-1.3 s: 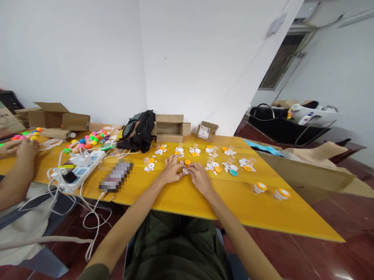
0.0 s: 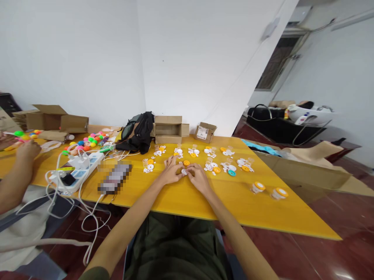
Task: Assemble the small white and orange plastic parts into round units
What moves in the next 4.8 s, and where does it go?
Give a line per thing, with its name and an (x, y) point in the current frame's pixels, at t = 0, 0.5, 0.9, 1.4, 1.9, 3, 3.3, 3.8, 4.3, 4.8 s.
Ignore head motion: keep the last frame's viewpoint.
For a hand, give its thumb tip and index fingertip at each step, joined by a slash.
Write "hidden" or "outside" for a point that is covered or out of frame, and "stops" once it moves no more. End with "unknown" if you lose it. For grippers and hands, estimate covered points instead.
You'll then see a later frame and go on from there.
left hand: (184, 175)/(185, 171) (184, 175)/(186, 172) (184, 175)/(185, 172) (183, 175)/(185, 171) (175, 168)/(182, 167) (179, 168)/(180, 169) stops

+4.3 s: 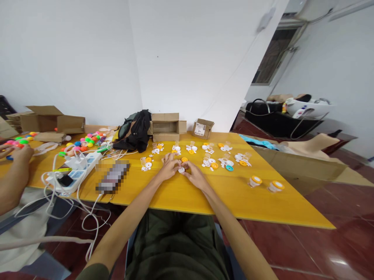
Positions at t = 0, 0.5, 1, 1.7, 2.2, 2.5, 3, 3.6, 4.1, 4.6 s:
left hand: (179, 167)/(180, 170) (178, 167)/(180, 169) (179, 169)/(180, 169) (179, 172)/(182, 168) (181, 172)/(183, 169) (181, 172)/(183, 169) (178, 171)/(183, 163) (169, 161)/(175, 155) (168, 164)/(174, 154) (165, 161)/(171, 152)
right hand: (181, 172)/(180, 168) (182, 173)/(180, 168) (181, 173)/(180, 169) (186, 171)/(181, 168) (188, 171)/(179, 170) (188, 171)/(179, 171) (191, 167)/(184, 163) (187, 166)/(177, 162) (178, 168)/(174, 167) (176, 169)/(172, 171)

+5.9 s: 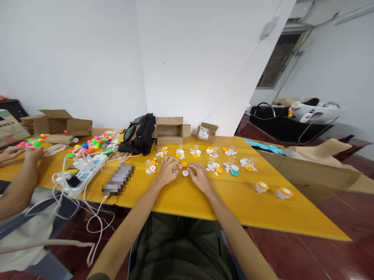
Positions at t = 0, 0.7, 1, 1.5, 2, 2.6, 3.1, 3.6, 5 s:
left hand: (174, 170)/(180, 169) (175, 172)/(177, 177) (178, 169)/(181, 173) (181, 168)/(184, 171) (183, 170)/(187, 174) stops
right hand: (188, 169)/(184, 170) (189, 174)/(182, 171) (186, 176)/(181, 171) (184, 176)/(180, 171) stops

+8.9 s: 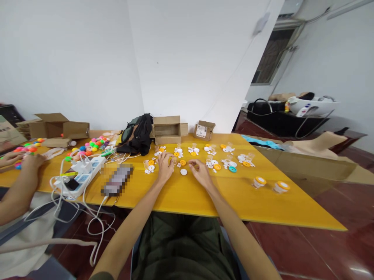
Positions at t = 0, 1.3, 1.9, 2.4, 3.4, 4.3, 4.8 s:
orange round plastic cap: (183, 163) (189, 163) (188, 164) (187, 166) (184, 170) stops
left hand: (171, 161)/(176, 159) (173, 165)/(179, 157) (184, 176)/(184, 172) stops
right hand: (188, 166)/(186, 165) (189, 161)/(190, 166) (188, 163)/(190, 168) (186, 165)/(188, 169) (183, 173)/(182, 169) stops

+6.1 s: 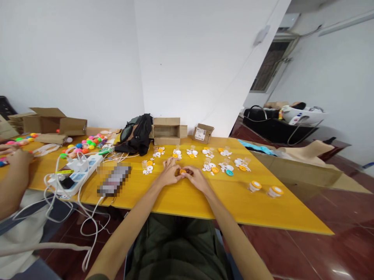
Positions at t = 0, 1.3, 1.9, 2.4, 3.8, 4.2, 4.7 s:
left hand: (184, 176)/(182, 174) (183, 176)/(181, 174) (183, 176)/(181, 174) (183, 176)/(181, 174) (181, 174)/(182, 173) (177, 167)/(179, 166) (171, 171)/(169, 172)

